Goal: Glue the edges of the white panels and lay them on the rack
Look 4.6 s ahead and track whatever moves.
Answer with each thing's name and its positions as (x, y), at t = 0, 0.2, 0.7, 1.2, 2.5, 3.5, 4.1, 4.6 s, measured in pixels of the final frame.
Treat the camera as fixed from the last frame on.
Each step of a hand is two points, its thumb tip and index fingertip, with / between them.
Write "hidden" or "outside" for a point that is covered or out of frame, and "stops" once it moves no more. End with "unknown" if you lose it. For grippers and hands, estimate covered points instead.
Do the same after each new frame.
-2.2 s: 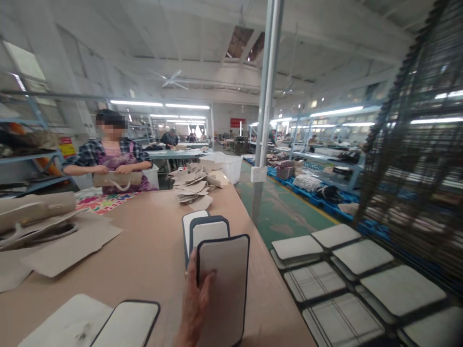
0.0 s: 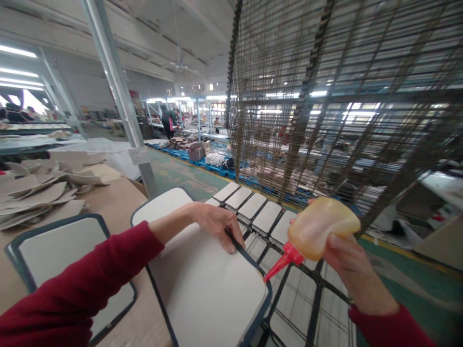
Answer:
white panel with dark blue border: (203, 274) (193, 270) (184, 267) (181, 268) (167, 275) (166, 268) (175, 269) (183, 266)
yellow glue bottle with red nozzle: (318, 230) (320, 231) (315, 226) (310, 228) (296, 239) (303, 243) (308, 247) (299, 242)
left hand: (235, 264)/(245, 262) (228, 252)/(236, 252) (221, 242)/(222, 244) (215, 237)/(217, 244) (202, 231)/(210, 238) (194, 224)/(202, 227) (197, 221)/(202, 224) (196, 222)/(199, 223)
right hand: (328, 233)/(315, 205) (326, 234)/(320, 204) (318, 229)/(322, 214) (309, 230)/(318, 213) (296, 241)/(302, 213) (300, 245)/(306, 226) (298, 244)/(315, 240) (289, 242)/(315, 231)

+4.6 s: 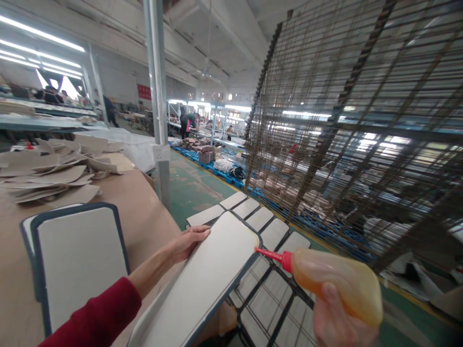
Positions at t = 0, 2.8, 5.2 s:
white panel with dark blue border: (197, 280) (186, 289) (197, 244)
yellow glue bottle with red nozzle: (332, 280) (293, 272) hidden
left hand: (215, 234)/(216, 234) (205, 224)/(202, 228) (186, 208)/(191, 209)
right hand: (322, 279)/(352, 270) (286, 277)/(294, 267) unknown

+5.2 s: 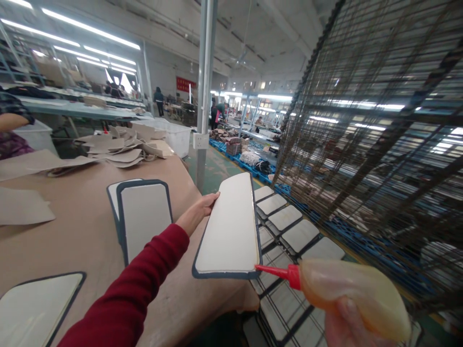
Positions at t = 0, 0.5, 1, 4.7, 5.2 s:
white panel with dark blue border: (230, 227) (236, 221) (241, 215) (280, 242) (260, 237)
left hand: (222, 194)/(227, 195) (219, 194)/(222, 194) (221, 190)/(221, 191) (291, 222)/(289, 216) (275, 218)/(277, 218)

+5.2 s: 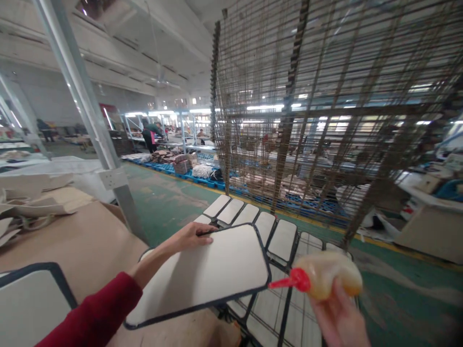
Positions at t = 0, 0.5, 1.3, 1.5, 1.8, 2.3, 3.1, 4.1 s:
white panel with dark blue border: (204, 273) (185, 298) (181, 310) (180, 312) (179, 310) (178, 304) (172, 296) (190, 294)
yellow glue bottle with red nozzle: (323, 276) (322, 237) (332, 251) (333, 252) (333, 256) (334, 264) (338, 275) (334, 267)
left hand: (214, 241)/(219, 238) (203, 257)/(212, 256) (200, 260)/(215, 257) (198, 261)/(214, 258) (197, 260)/(212, 256) (194, 257)/(208, 255) (187, 255)/(201, 251) (191, 254)/(199, 248)
right hand: (331, 275)/(322, 265) (321, 241)/(332, 224) (334, 258)/(339, 242) (335, 259)/(338, 238) (338, 262)/(332, 232) (338, 272)/(333, 241) (338, 281)/(335, 250) (329, 266)/(351, 251)

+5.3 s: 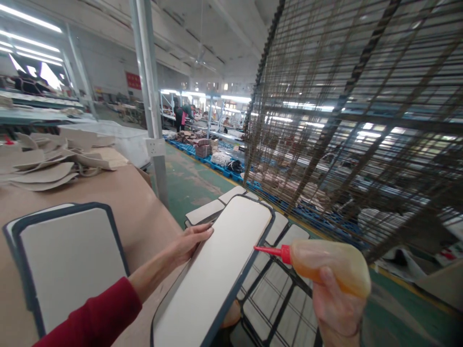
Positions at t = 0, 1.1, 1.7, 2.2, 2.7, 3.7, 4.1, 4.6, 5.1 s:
white panel with dark blue border: (216, 265) (214, 272) (217, 263) (215, 253) (206, 258) (224, 259) (217, 262) (222, 265) (220, 266)
yellow glue bottle with red nozzle: hidden (308, 270) (306, 283) (329, 278) (353, 272) (361, 266) (327, 268) (353, 253) (312, 281)
left hand: (218, 232)/(220, 227) (217, 227)/(216, 228) (217, 224)/(217, 223) (214, 216)/(212, 216) (214, 220)/(213, 214) (220, 233)/(224, 226) (226, 227)/(223, 220) (229, 232)/(226, 232) (225, 229)/(222, 228)

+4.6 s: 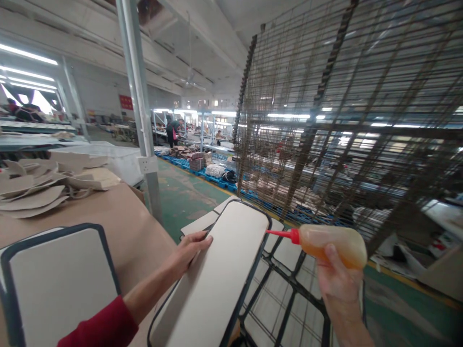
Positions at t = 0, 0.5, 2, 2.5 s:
yellow glue bottle with red nozzle: (328, 246) (296, 277) (295, 266) (294, 272)
left hand: (218, 239)/(217, 240) (216, 236)/(214, 237) (213, 235)/(213, 234) (211, 232)/(211, 232)
right hand: (327, 243)/(338, 236) (299, 278)/(302, 270) (296, 263)/(298, 260) (295, 276)/(295, 269)

